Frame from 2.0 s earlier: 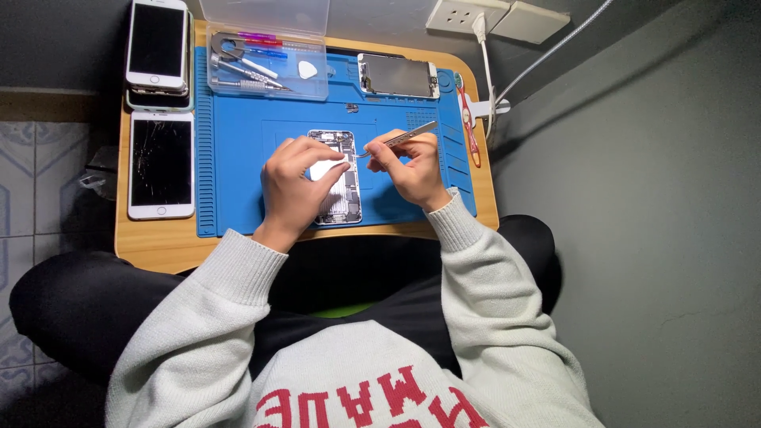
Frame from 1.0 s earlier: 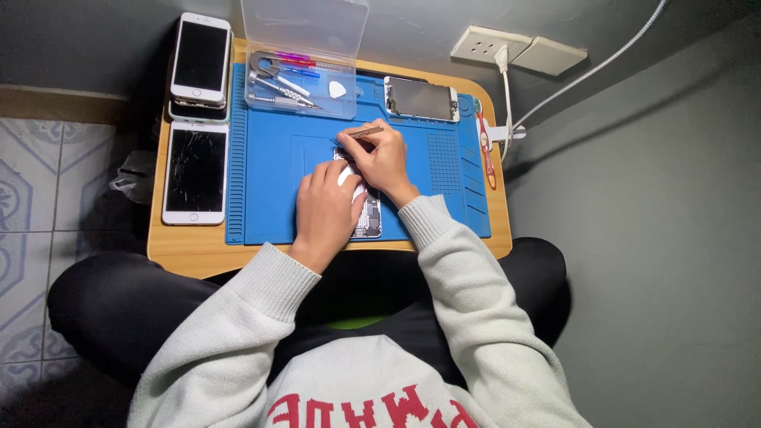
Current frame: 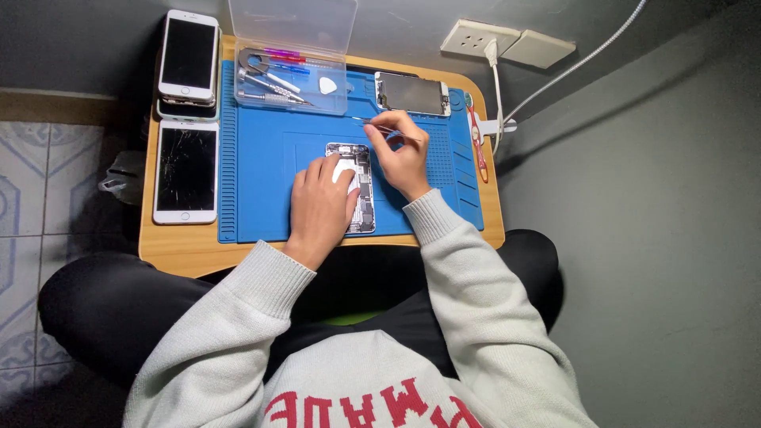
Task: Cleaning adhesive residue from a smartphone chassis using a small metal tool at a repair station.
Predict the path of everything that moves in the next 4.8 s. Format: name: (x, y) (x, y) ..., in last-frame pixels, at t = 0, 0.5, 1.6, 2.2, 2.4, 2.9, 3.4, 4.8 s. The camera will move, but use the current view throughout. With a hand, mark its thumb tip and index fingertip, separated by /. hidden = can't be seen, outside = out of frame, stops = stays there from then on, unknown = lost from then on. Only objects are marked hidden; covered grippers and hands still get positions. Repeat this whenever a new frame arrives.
metal tweezers: (383, 127) (479, 141) (446, 143) (448, 149) stops
small blue screwdriver: (288, 68) (288, 68) (288, 68) (288, 68) (290, 67) (361, 102) (395, 147) (344, 131)
right hand: (367, 125)/(370, 120) (467, 131)/(461, 124) (442, 145)/(445, 132) (304, 68)/(307, 63) (308, 69)/(310, 62) (374, 103)/(377, 100) (395, 136)/(392, 128) (339, 140)/(348, 112)

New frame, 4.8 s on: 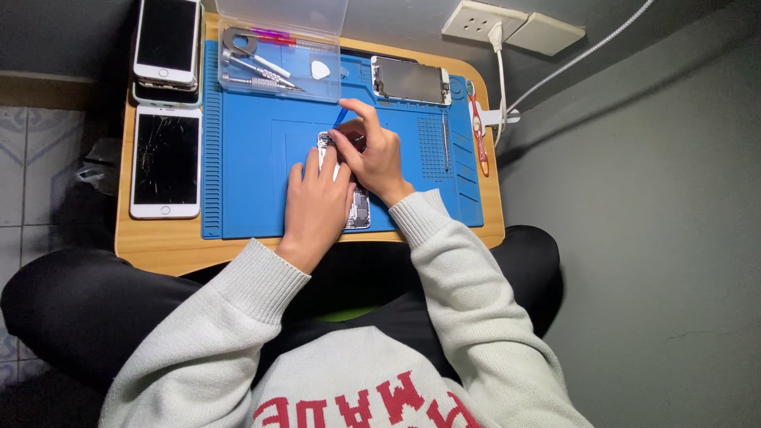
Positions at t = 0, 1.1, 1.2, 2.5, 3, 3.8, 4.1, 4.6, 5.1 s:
left hand: (353, 184)/(344, 168) (350, 186)/(342, 175) (349, 187)/(340, 176) (351, 179)/(342, 163) (350, 183)/(343, 165) (354, 184)/(348, 158) (353, 182)/(347, 160) (353, 185)/(349, 152) (355, 181)/(351, 153)
right hand: (333, 131)/(342, 102) (331, 127)/(333, 113) (328, 128)/(327, 114) (336, 124)/(332, 116) (335, 128)/(331, 116) (341, 125)/(336, 109) (338, 128)/(333, 115) (345, 125)/(337, 106) (339, 125)/(338, 104)

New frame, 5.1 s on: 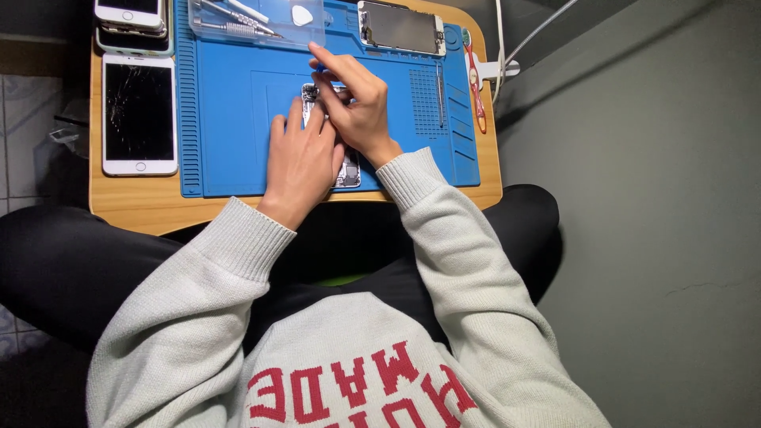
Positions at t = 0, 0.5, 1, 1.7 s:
small blue screwdriver: (320, 70) (324, 67) (354, 53) (342, 69)
left hand: (340, 140)/(333, 109) (339, 141)/(334, 109) (344, 143)/(334, 116) (320, 98)/(323, 94)
right hand: (317, 75)/(312, 47) (322, 71)/(319, 42) (357, 53)/(368, 22) (349, 62)/(358, 28)

